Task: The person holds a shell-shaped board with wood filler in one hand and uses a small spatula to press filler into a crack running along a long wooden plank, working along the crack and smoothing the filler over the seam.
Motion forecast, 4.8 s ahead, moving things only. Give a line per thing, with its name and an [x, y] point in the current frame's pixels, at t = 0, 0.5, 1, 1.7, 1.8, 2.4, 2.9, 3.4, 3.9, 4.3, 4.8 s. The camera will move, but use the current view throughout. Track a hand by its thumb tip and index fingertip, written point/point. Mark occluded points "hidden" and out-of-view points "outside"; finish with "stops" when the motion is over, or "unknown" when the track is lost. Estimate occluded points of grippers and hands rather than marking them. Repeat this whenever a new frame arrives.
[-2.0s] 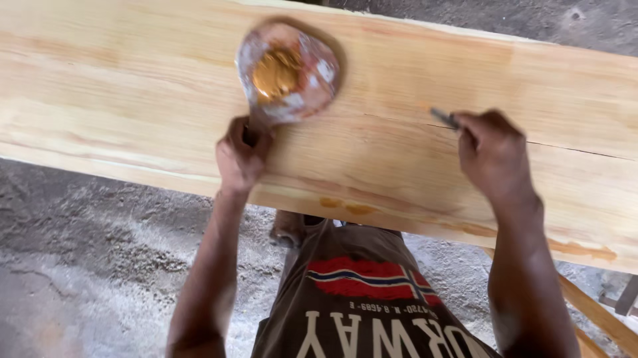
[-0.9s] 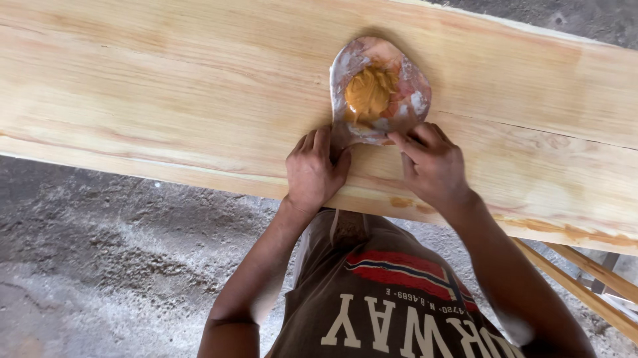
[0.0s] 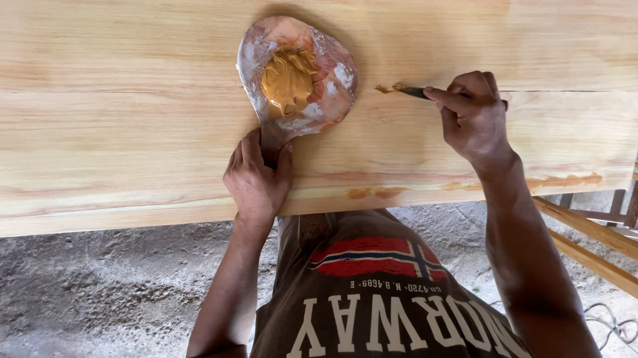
right hand: [435, 94]/[423, 89] [426, 105]/[413, 101] [418, 108]/[412, 102] [411, 140]/[403, 119] [422, 135]/[413, 114] [459, 112]/[454, 101] [397, 139]/[391, 119] [390, 140]/[381, 108] [412, 129]/[406, 96] [420, 131]/[418, 105] [464, 109]/[452, 102]

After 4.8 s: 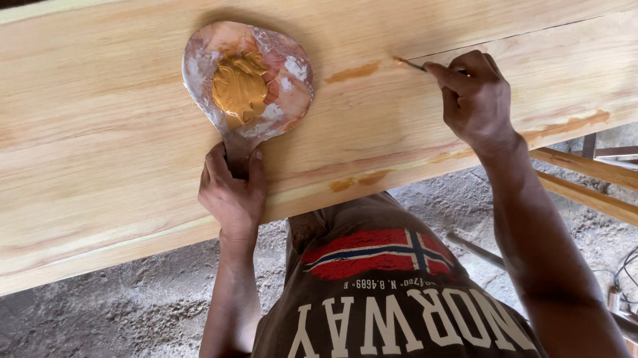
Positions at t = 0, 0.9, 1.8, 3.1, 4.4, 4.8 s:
right hand: [443, 73]/[429, 69] [455, 78]/[442, 70] [397, 114]/[389, 89] [404, 111]/[392, 84] [373, 103]/[354, 87] [371, 103]/[347, 86]

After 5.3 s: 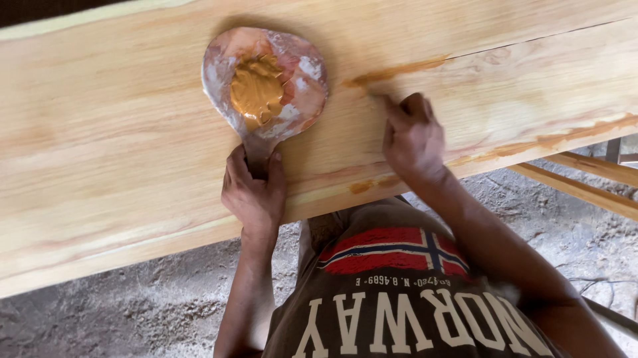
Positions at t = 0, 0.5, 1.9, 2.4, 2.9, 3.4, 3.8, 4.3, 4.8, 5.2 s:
left hand: [275, 155]/[247, 144] [276, 156]/[248, 145] [267, 157]/[245, 153] [266, 157]/[243, 155] [268, 155]/[244, 150] [265, 154]/[240, 151] [264, 156]/[240, 152] [265, 155]/[240, 152] [271, 159]/[248, 151] [297, 171]/[274, 153]
right hand: [401, 109]/[388, 88] [459, 97]/[442, 74] [485, 69]/[471, 70] [478, 68]/[464, 75] [512, 48]/[489, 54] [472, 97]/[466, 79] [470, 93]/[466, 76] [449, 100]/[444, 75] [451, 101]/[440, 80] [388, 130]/[373, 123]

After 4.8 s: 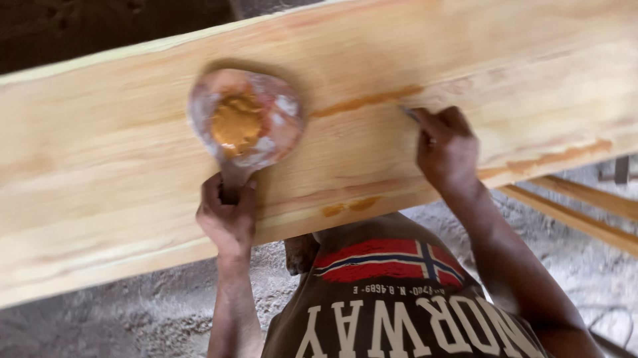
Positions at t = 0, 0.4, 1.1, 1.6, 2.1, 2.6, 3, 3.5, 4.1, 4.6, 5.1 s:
left hand: [252, 183]/[231, 176] [275, 195]/[252, 178] [281, 175]/[261, 154] [257, 168]/[230, 152] [256, 167]/[231, 150] [256, 166]/[231, 149] [255, 167]/[230, 150] [255, 165]/[230, 150] [253, 167]/[229, 150] stops
right hand: [423, 129]/[410, 109] [359, 157]/[342, 151] [363, 168]/[346, 160] [482, 106]/[470, 98] [470, 95]/[456, 94] [482, 78]/[461, 87] [476, 92]/[458, 96] [481, 89]/[461, 96] [480, 100]/[464, 105] [484, 84]/[468, 88] [424, 140]/[419, 116]

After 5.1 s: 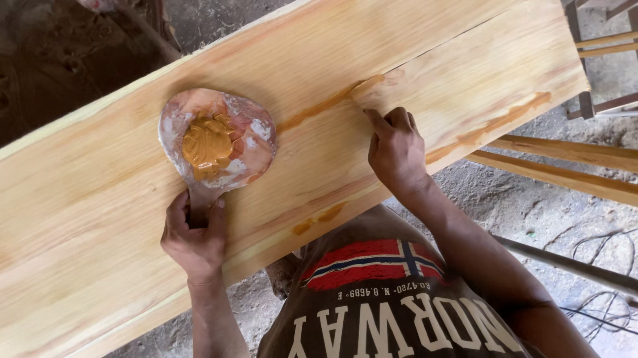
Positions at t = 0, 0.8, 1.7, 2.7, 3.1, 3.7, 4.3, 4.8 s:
left hand: [219, 202]/[192, 192] [217, 201]/[189, 192] [217, 203]/[190, 195] [213, 205]/[187, 195] [192, 164]/[164, 151] [241, 86]/[218, 74] [244, 93]/[220, 78] [245, 95]/[227, 77]
right hand: [382, 130]/[371, 109] [368, 127]/[358, 109] [420, 75]/[401, 81] [424, 97]/[410, 83] [430, 97]/[424, 84] [355, 140]/[344, 119] [394, 114]/[376, 96] [435, 83]/[420, 75]

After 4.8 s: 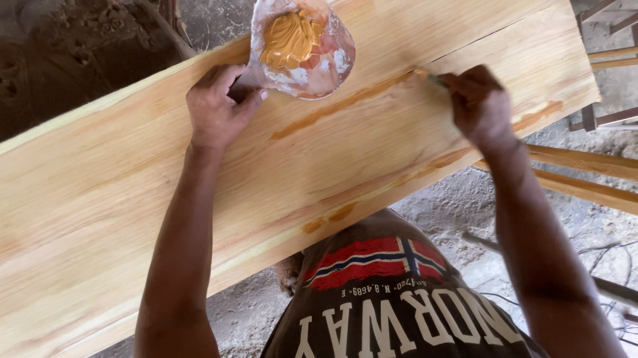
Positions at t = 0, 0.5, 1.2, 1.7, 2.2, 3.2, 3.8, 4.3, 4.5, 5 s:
left hand: [263, 91]/[246, 72] [263, 92]/[243, 71] [261, 94]/[244, 83] [260, 97]/[244, 84] [260, 96]/[243, 84] [257, 96]/[240, 86] [268, 87]/[246, 73] [269, 89]/[246, 76] [265, 93]/[245, 84] [258, 97]/[240, 88]
right hand: [449, 86]/[435, 78] [449, 59]/[436, 59] [440, 62]/[425, 69] [454, 51]/[437, 63] [451, 64]/[434, 71] [437, 94]/[420, 76] [374, 56]/[357, 49] [357, 64]/[342, 61] [448, 36]/[439, 33] [460, 56]/[448, 66]

